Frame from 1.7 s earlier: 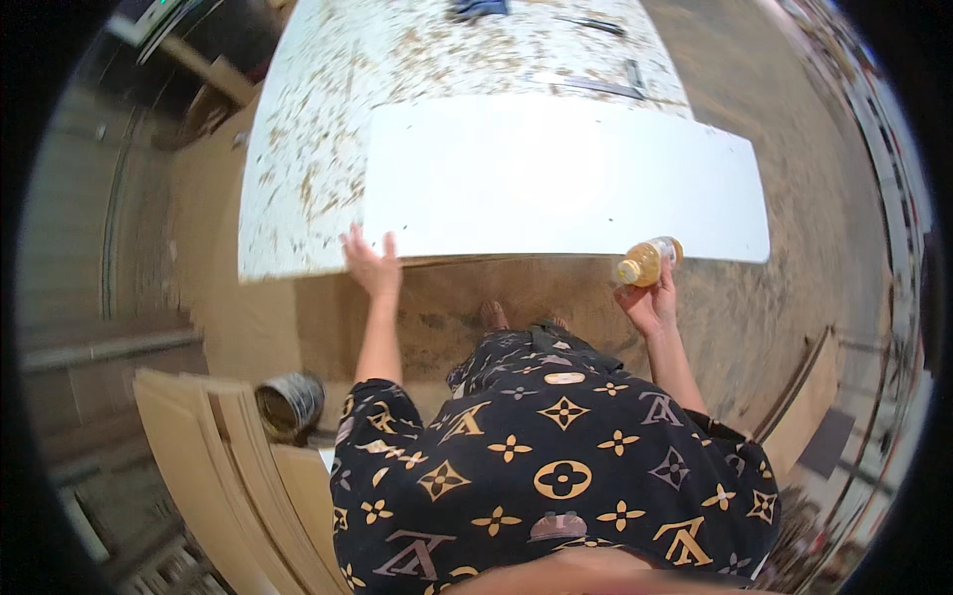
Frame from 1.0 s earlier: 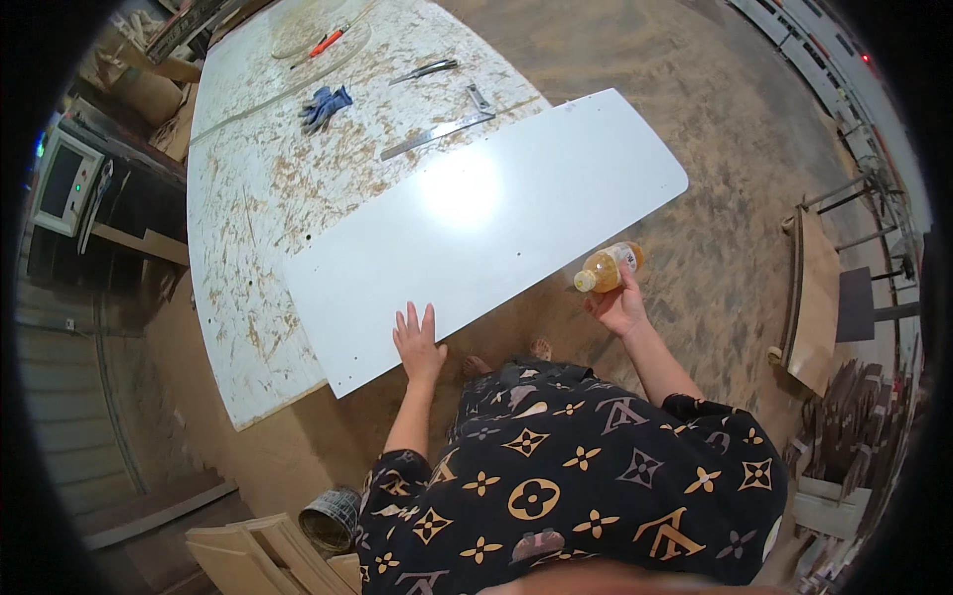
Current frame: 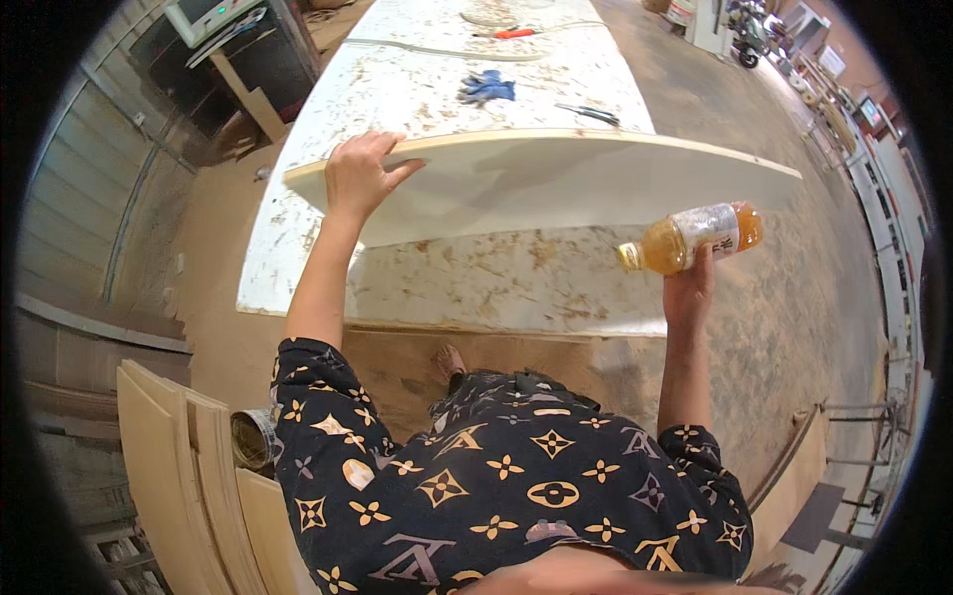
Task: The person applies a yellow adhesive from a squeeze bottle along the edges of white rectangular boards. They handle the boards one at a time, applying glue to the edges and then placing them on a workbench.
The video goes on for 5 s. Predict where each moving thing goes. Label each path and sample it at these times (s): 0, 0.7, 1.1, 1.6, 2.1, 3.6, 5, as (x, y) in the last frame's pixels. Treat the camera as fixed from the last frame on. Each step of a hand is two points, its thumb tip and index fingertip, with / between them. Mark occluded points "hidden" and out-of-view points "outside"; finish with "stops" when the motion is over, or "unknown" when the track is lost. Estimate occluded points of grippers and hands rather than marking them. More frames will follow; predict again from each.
white rectangular board: (536, 178) (471, 171) (436, 184) (433, 185) (446, 183) (497, 187) (486, 207)
plastic bottle of yellow glue: (697, 237) (323, 74) (309, 95) (312, 98) (369, 80) (357, 103) (591, 101)
left hand: (420, 162)/(402, 140) (343, 165)/(339, 158) (348, 172)/(345, 168) (348, 174)/(346, 169) (350, 180)/(347, 178) (351, 198)/(343, 192) (360, 214)/(348, 203)
right hand: (706, 246)/(697, 219) (309, 103)/(320, 83) (299, 122)/(308, 92) (295, 132)/(308, 95) (352, 112)/(361, 85) (343, 138)/(368, 98) (562, 109)/(594, 102)

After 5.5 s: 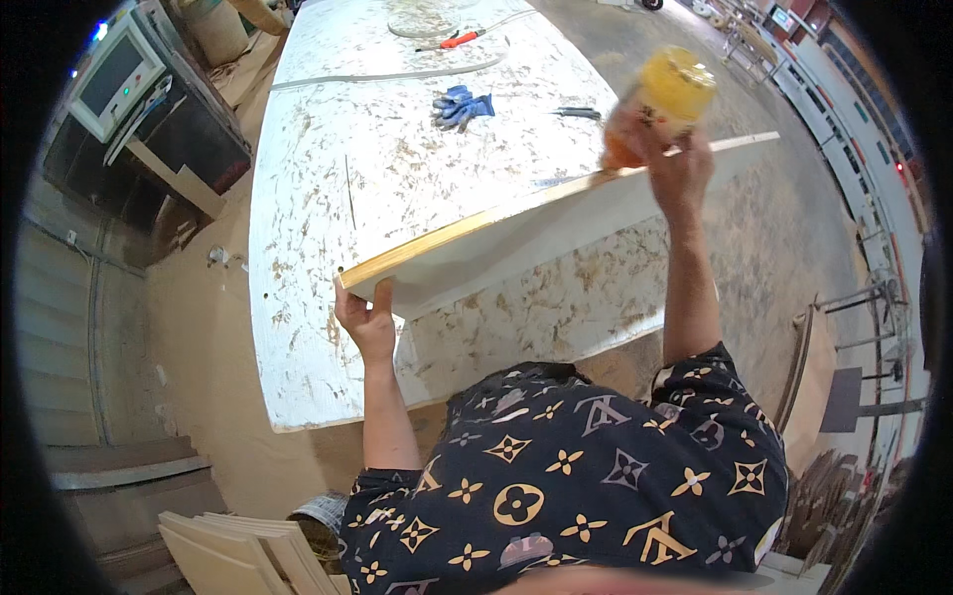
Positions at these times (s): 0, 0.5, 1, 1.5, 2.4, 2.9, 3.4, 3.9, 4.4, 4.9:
white rectangular board: (551, 231) (556, 230) (557, 228) (559, 229) (561, 227) (601, 210) (596, 210) (575, 225) (607, 207) (607, 205)
plastic bottle of yellow glue: (658, 110) (683, 122) (670, 111) (684, 122) (671, 116) (651, 105) (653, 109) (605, 107) (688, 115) (693, 107)
left hand: (386, 278)/(369, 270) (385, 278)/(365, 269) (385, 280)/(367, 274) (386, 281)/(365, 273) (376, 281)/(337, 259) (431, 258)/(426, 206) (437, 262)/(435, 207) (438, 260)/(434, 207) (448, 255)/(450, 202) (448, 254)/(450, 203)
right hand: (631, 117)/(658, 107) (656, 124)/(683, 120) (638, 113)/(670, 121) (659, 124)/(683, 122) (644, 124)/(667, 113) (632, 134)/(655, 111) (632, 140)/(655, 112) (607, 146)/(630, 121) (677, 129)/(702, 120) (673, 120)/(693, 114)

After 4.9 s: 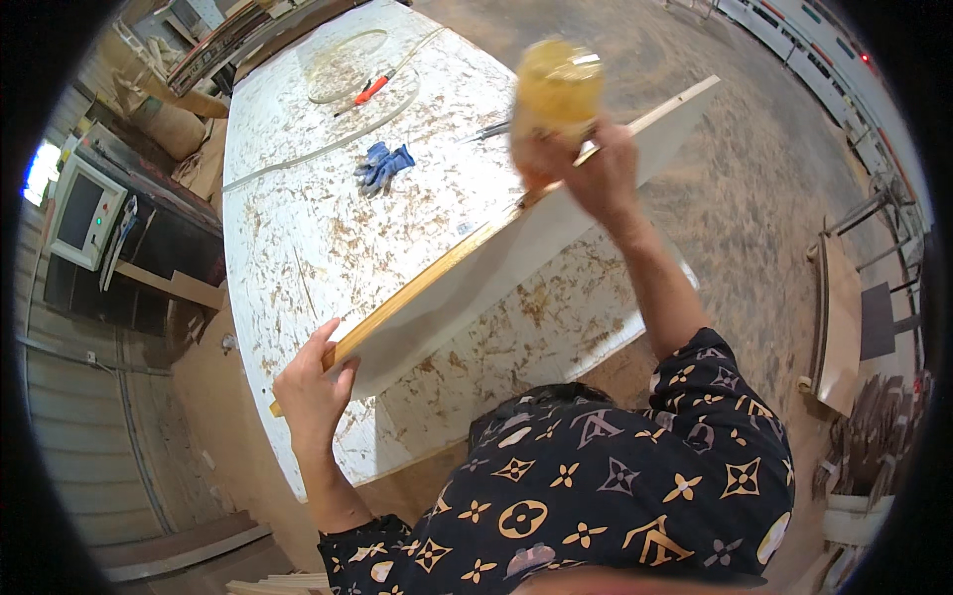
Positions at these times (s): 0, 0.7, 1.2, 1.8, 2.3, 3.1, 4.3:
white rectangular board: (499, 260) (507, 257) (513, 253) (532, 237) (534, 241) (557, 224) (565, 220)
plastic bottle of yellow glue: (554, 113) (587, 115) (541, 121) (543, 103) (574, 108) (613, 83) (687, 69)
left hand: (351, 364)/(334, 323) (351, 364)/(336, 323) (377, 336)/(370, 292) (421, 297)/(408, 252) (432, 297)/(419, 251) (466, 277)/(452, 229) (463, 278)/(448, 230)
right hand: (529, 144)/(560, 119) (559, 140)/(594, 119) (525, 163)/(557, 135) (545, 138)/(569, 111) (563, 149)/(585, 112) (601, 111)/(627, 94) (667, 74)/(688, 74)

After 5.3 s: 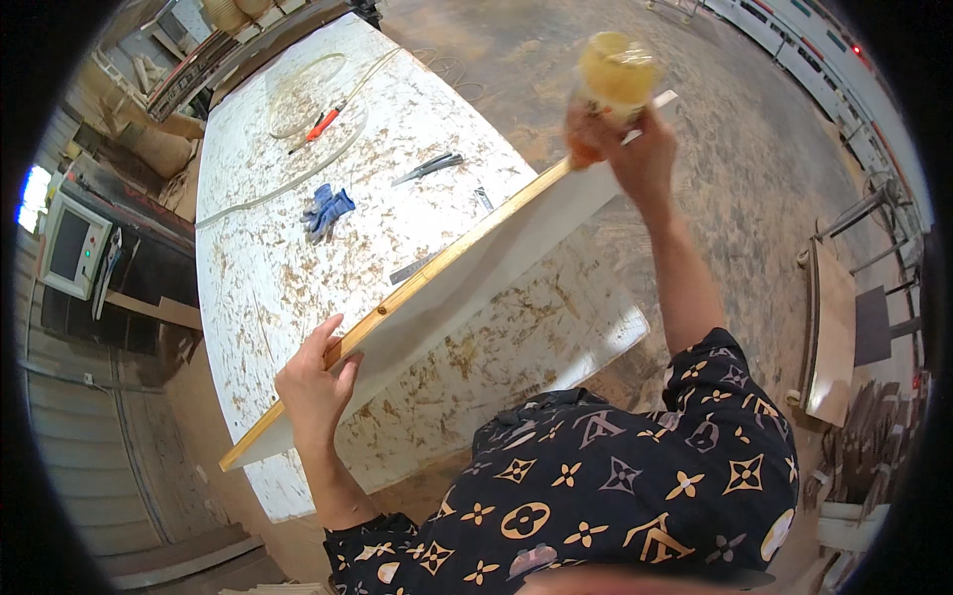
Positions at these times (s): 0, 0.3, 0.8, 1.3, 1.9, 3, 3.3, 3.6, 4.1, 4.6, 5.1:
white rectangular board: (454, 290) (456, 286) (458, 284) (457, 284) (465, 279) (499, 253) (517, 240) (529, 235) (533, 236) (531, 232) (534, 226)
plastic bottle of yellow glue: (609, 97) (577, 112) (617, 78) (639, 75) (630, 86) (623, 75) (629, 74) (674, 64) (678, 66) stops
left hand: (354, 359)/(336, 320) (351, 357)/(335, 318) (354, 360)/(336, 320) (355, 361)/(336, 322) (369, 345)/(352, 305) (401, 314)/(387, 272) (424, 299)/(407, 255) (439, 286)/(425, 239) (451, 278)/(441, 234) stops
right hand: (579, 112)/(609, 99) (548, 133)/(580, 111) (589, 87)/(620, 80) (613, 77)/(640, 78) (606, 100)/(635, 92) (604, 91)/(628, 85) (612, 88)/(634, 79) (656, 66)/(674, 64) (660, 66)/(679, 64) stops

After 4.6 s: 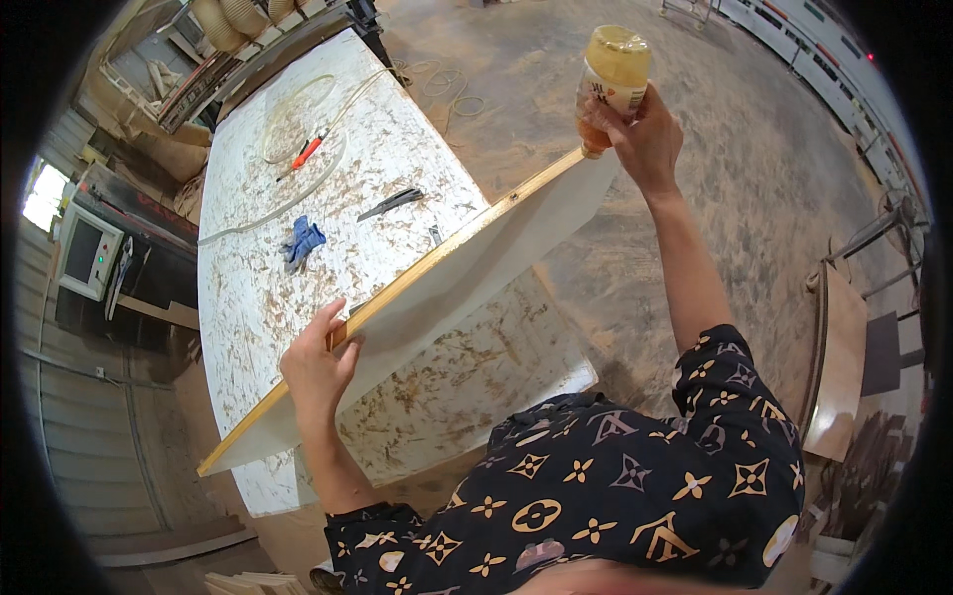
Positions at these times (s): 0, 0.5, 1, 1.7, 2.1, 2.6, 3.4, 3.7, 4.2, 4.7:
white rectangular board: (435, 295) (439, 288) (453, 279) (460, 280) (461, 270) (500, 236) (505, 241) (505, 237) (506, 230) (513, 227)
plastic bottle of yellow glue: (612, 89) (613, 81) (632, 81) (560, 103) (566, 88) (635, 62) (623, 64) (618, 64) (599, 73) (641, 77)
left hand: (356, 341)/(339, 303) (360, 336)/(344, 298) (385, 316)/(373, 274) (398, 300)/(383, 261) (402, 293)/(387, 254) (457, 246)/(442, 206) (479, 235)/(463, 196) unknown
right hand: (590, 95)/(617, 91) (591, 87)/(622, 82) (604, 89)/(632, 86) (552, 139)/(578, 114) (551, 109)/(578, 90) (625, 75)/(635, 61) (609, 84)/(619, 68) (609, 83)/(615, 69) (595, 101)/(602, 72) (632, 90)/(635, 77)

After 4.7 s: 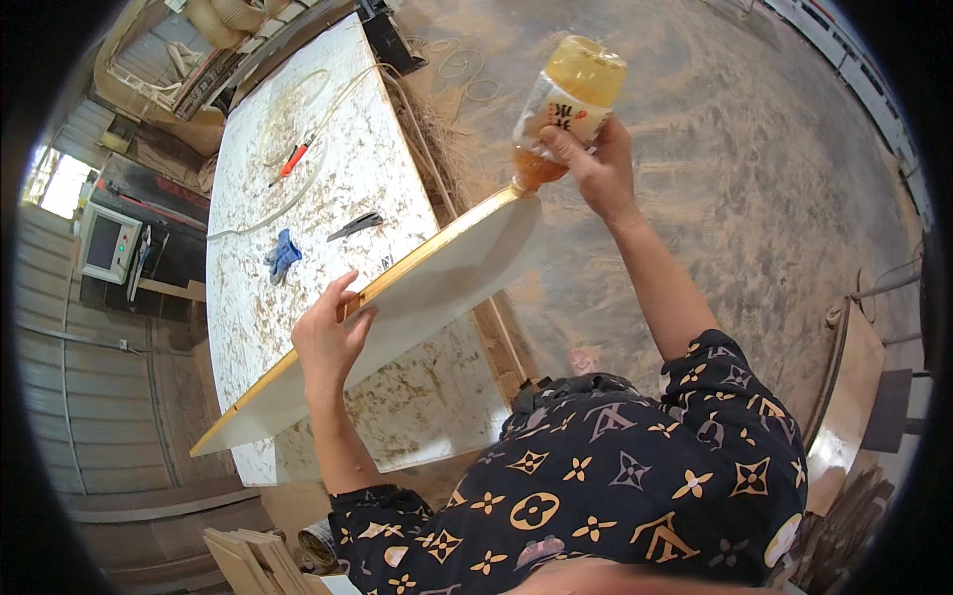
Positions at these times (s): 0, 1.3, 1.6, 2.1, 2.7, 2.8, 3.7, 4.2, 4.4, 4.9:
white rectangular board: (399, 309) (415, 294) (421, 295) stops
plastic bottle of yellow glue: (566, 113) (607, 134) (594, 144) (599, 160) (589, 152) (598, 167) (578, 135) (591, 160) (586, 178) (599, 177)
right hand: (545, 137)/(559, 113) (589, 143)/(594, 130) (579, 145)/(583, 135) (587, 158)/(587, 150) (580, 171)/(583, 156) (583, 172)/(584, 165) (558, 155)/(561, 136) (591, 164)/(582, 161) (585, 171)/(577, 171) (593, 178)/(585, 175)

